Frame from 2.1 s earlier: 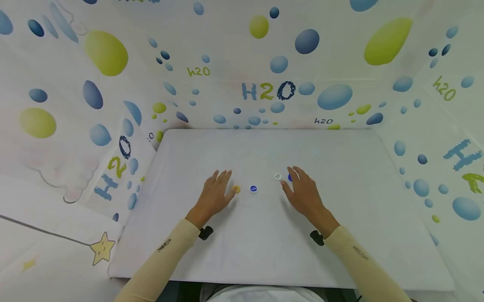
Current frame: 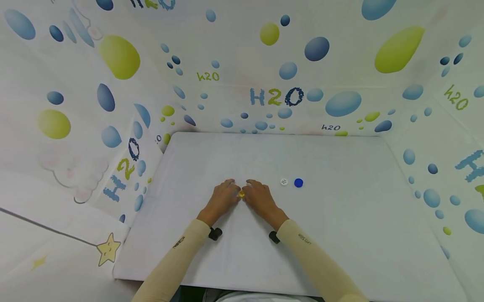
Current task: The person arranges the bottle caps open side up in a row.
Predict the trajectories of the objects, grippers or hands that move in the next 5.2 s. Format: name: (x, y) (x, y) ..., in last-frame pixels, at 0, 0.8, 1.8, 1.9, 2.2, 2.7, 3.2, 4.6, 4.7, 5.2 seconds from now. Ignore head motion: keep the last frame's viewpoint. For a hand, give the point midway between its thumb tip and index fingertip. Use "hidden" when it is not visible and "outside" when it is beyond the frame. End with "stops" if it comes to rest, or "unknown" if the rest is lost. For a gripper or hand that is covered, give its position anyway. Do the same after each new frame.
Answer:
yellow bottle cap: (241, 194) (242, 194) (240, 191) (240, 189) (238, 186) (239, 184) (241, 187) (241, 192) stops

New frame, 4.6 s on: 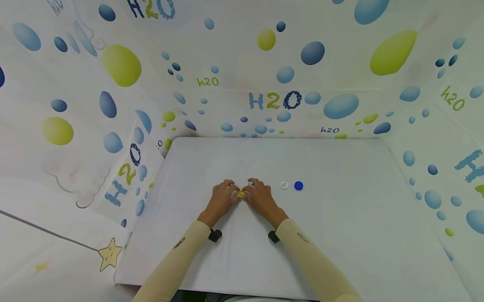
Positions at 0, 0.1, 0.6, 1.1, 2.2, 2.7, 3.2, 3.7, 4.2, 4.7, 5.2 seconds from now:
left hand: (234, 195) (234, 195) (233, 196) (234, 196) (246, 193) (249, 196) stops
right hand: (237, 194) (237, 194) (237, 194) (236, 195) (256, 186) (257, 191) (257, 194) (256, 195) stops

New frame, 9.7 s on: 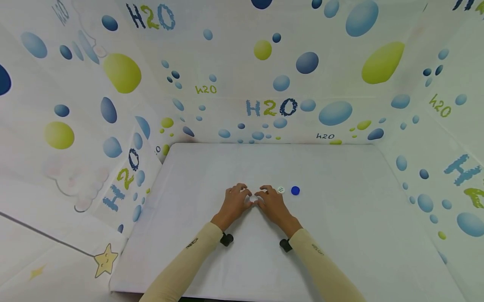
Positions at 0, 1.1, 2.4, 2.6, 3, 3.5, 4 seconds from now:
left hand: (247, 200) (248, 200) (251, 192) (252, 190) (257, 187) (266, 189) (271, 190)
right hand: (249, 198) (249, 198) (267, 188) (270, 188) (271, 189) stops

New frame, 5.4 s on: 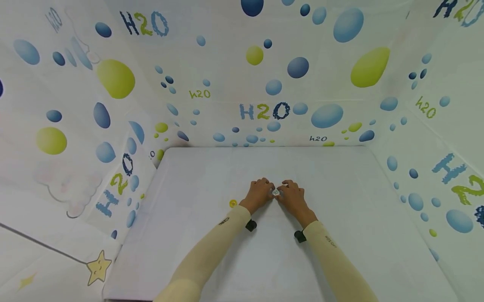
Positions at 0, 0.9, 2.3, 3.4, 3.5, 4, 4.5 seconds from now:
white bottle cap with green logo: (275, 193) (271, 192) (265, 199) stops
left hand: (269, 193) (265, 192) (259, 202) (259, 205) (259, 205) (258, 206) (262, 202)
right hand: (270, 193) (267, 193) (261, 200) (261, 204) (261, 204) (261, 204) (264, 199)

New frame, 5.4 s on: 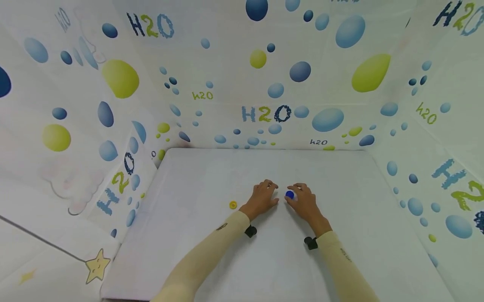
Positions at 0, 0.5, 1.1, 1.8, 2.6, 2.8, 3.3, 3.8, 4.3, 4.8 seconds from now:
left hand: (273, 193) (278, 193) (280, 194) (281, 195) (282, 195) (282, 195) (281, 195) (278, 197) (278, 197) (276, 202)

